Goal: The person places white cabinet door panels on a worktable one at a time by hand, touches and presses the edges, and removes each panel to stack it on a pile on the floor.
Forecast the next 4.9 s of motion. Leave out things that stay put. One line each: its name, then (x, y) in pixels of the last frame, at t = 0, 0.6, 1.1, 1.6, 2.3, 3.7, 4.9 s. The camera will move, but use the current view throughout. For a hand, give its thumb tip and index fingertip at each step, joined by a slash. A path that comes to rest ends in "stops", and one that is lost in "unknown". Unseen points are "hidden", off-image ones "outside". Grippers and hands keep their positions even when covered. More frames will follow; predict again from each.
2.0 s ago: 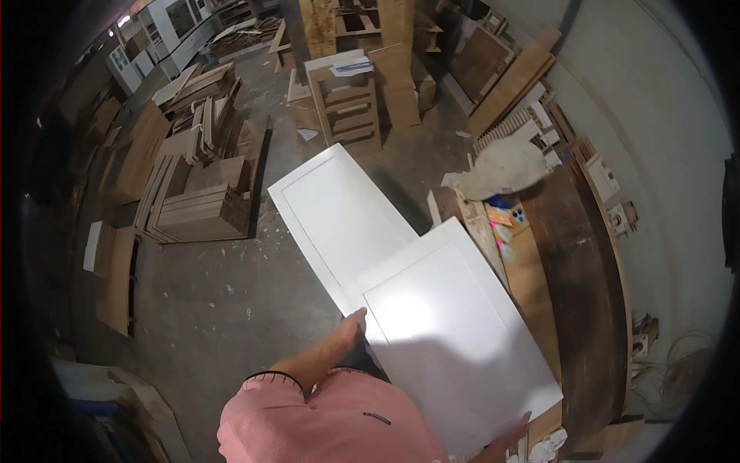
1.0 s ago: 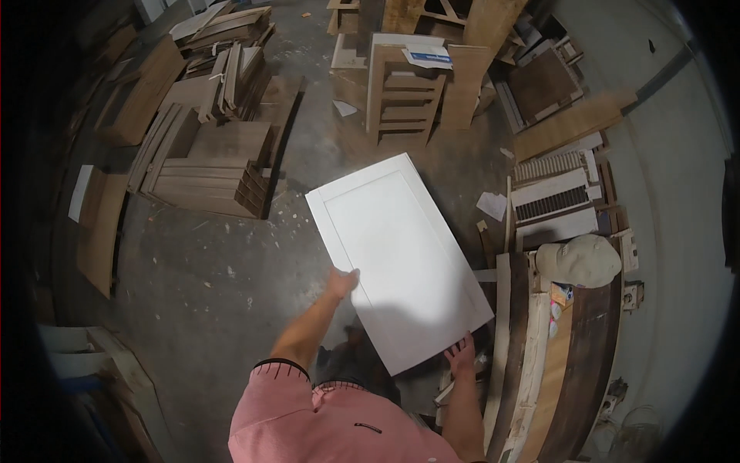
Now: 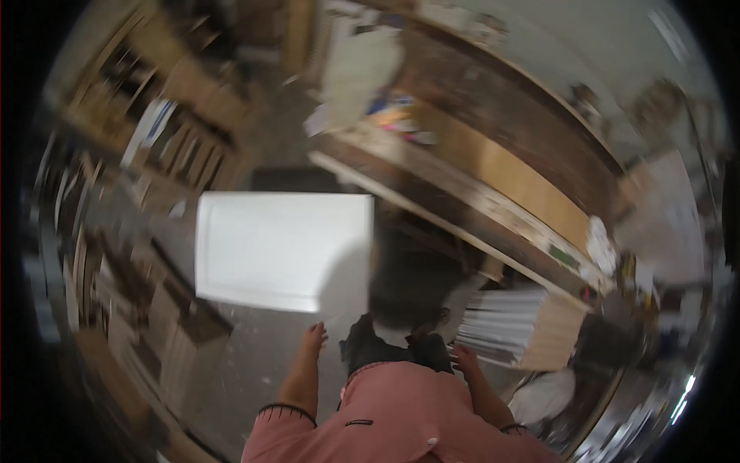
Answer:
white cabinet door panel: hidden (523, 360) (519, 362) (610, 358) (582, 185) (529, 136) (529, 135)
left hand: (321, 321)/(322, 324) (402, 314)/(398, 321) (432, 316)/(427, 317) (567, 375)/(571, 360) (576, 129)/(568, 127) (463, 107)/(454, 89) (533, 204)/(528, 194)
right hand: (457, 347)/(456, 344) (493, 373)/(488, 375) (524, 362)/(514, 358) (614, 382)/(611, 363) (571, 323)/(570, 318) (575, 179)/(582, 177) (565, 199)/(572, 194)

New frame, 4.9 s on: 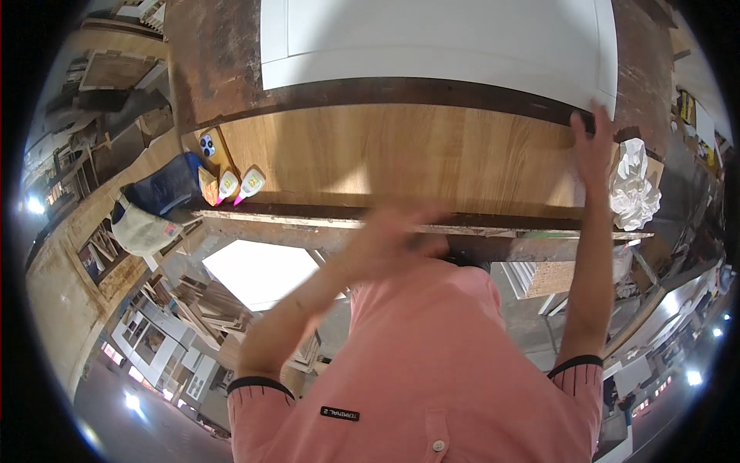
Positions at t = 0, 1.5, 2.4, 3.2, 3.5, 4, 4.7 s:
white cabinet door panel: (439, 35) (439, 35) (439, 35) outside outside outside outside
left hand: (439, 252)/(445, 205) (418, 355)/(423, 329) (341, 204)/(338, 182) (295, 17)/(271, 7) (290, 31)/(267, 15) (290, 5)/outside (290, 5)/outside
right hand: (576, 115)/(593, 97) (551, 153)/(563, 135) (543, 174)/(552, 159) (592, 44)/(611, 41) (595, 59)/(612, 49) (597, 46)/(612, 38) (596, 46)/(612, 40)

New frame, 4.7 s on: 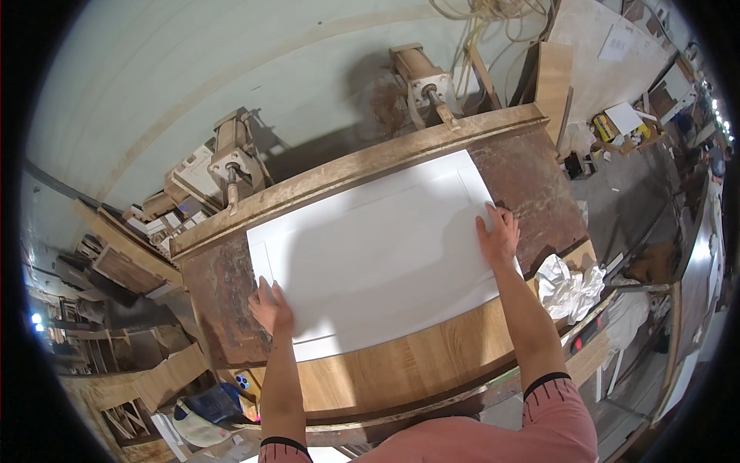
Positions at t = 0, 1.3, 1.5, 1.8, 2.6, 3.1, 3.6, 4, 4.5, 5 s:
white cabinet door panel: (379, 257) (374, 261) (372, 258) (379, 255) (374, 256) (371, 251) (391, 361) (418, 396) (426, 400) (424, 381)
left hand: (276, 287)/(261, 278) (277, 285)/(263, 277) (276, 286)/(262, 278) (276, 286)/(261, 277) (274, 286)/(257, 278) (238, 293)/(240, 288) (229, 413)/(253, 401) (320, 454)/(328, 437) (349, 457)/(337, 447) (375, 452)/(384, 442)
right hand: (481, 221)/(489, 204) (484, 219)/(492, 202) (481, 219)/(490, 203) (481, 220)/(491, 204) (476, 217)/(486, 202) (520, 196)/(514, 192) (599, 287)/(575, 269) (582, 320)/(565, 321) (572, 351)/(556, 343) (552, 305)/(537, 305)

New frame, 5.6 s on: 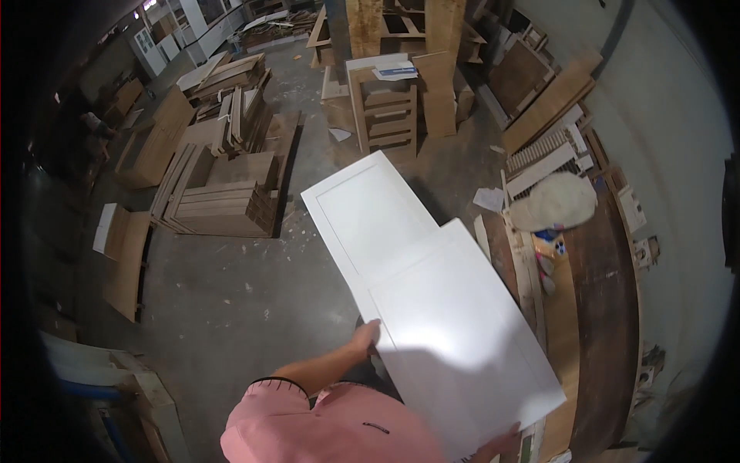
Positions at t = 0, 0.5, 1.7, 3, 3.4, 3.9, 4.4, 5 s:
white cabinet door panel: (460, 341) (386, 240) (445, 230) stops
left hand: (379, 319)/(385, 325) (332, 236)/(331, 236) (345, 296)/(331, 283) (377, 159)/(375, 166) (366, 232)/(370, 216) (368, 313)/(370, 311) (414, 388)/(413, 383) (419, 365)/(421, 355)
right hand: (517, 421)/(517, 419) (463, 306)/(461, 309) (421, 401)/(419, 400) (399, 392)/(396, 397) (386, 395)/(385, 395) (371, 412)/(371, 409) (366, 428)/(365, 426) outside

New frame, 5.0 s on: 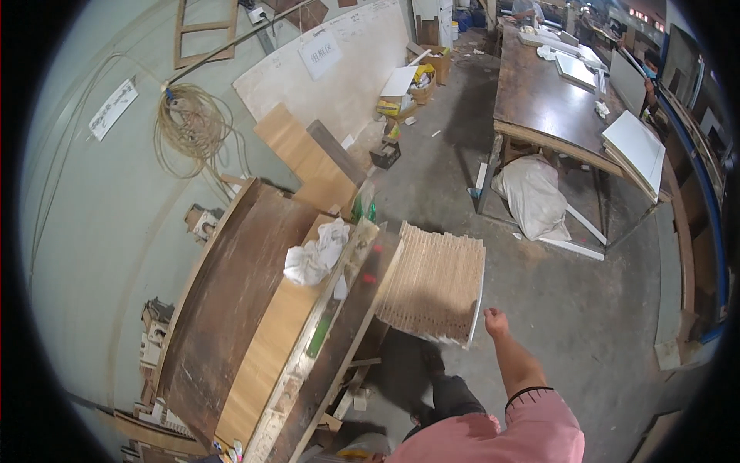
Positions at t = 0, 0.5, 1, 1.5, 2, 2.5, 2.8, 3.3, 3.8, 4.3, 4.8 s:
white cabinet door panel: (478, 295) (478, 291) (455, 301) (290, 331) (228, 358) (230, 331) (225, 322) stops
left hand: (380, 446)/(375, 447) (368, 419)/(367, 416) (443, 394)/(434, 361) (241, 392)/(249, 382) (197, 448)/(196, 431) (213, 408)/(219, 407) (219, 386)/(209, 393) (213, 379)/(202, 378) (204, 372)/(196, 373) stops
right hand: (486, 309)/(490, 309) (477, 292)/(476, 302) (501, 287)/(467, 292) (440, 337)/(452, 325) (329, 291)/(333, 291) (268, 266)/(270, 263) (262, 269)/(264, 256) (267, 263)/(264, 248) (256, 263)/(252, 252) stops

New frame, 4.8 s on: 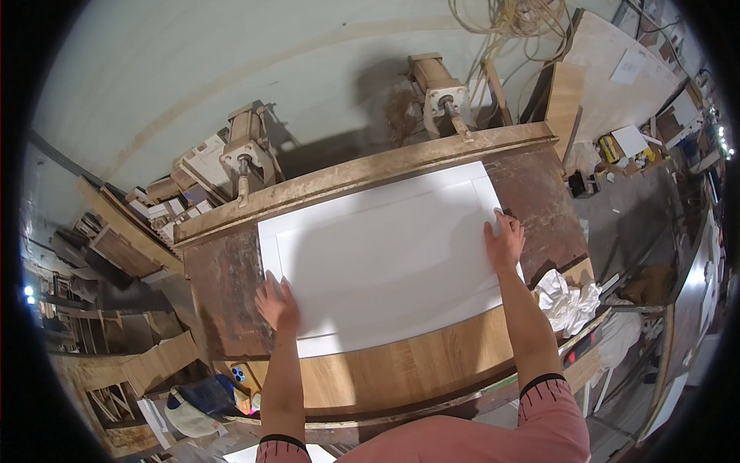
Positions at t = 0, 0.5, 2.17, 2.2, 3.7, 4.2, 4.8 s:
white cabinet door panel: (382, 262) (381, 261) (384, 262) (384, 262) (376, 324) (406, 404) (409, 415)
left hand: (284, 282)/(268, 272) (283, 282)/(267, 272) (284, 283)/(268, 272) (284, 283)/(267, 273) (222, 375)/(240, 360) (313, 447)/(312, 431) (314, 449)/(324, 443)
right hand: (488, 226)/(497, 211) (488, 226)/(498, 210) (488, 226)/(499, 211) (488, 226)/(499, 211) (585, 270)/(574, 255) (569, 341)/(552, 339) (555, 383)/(542, 373)

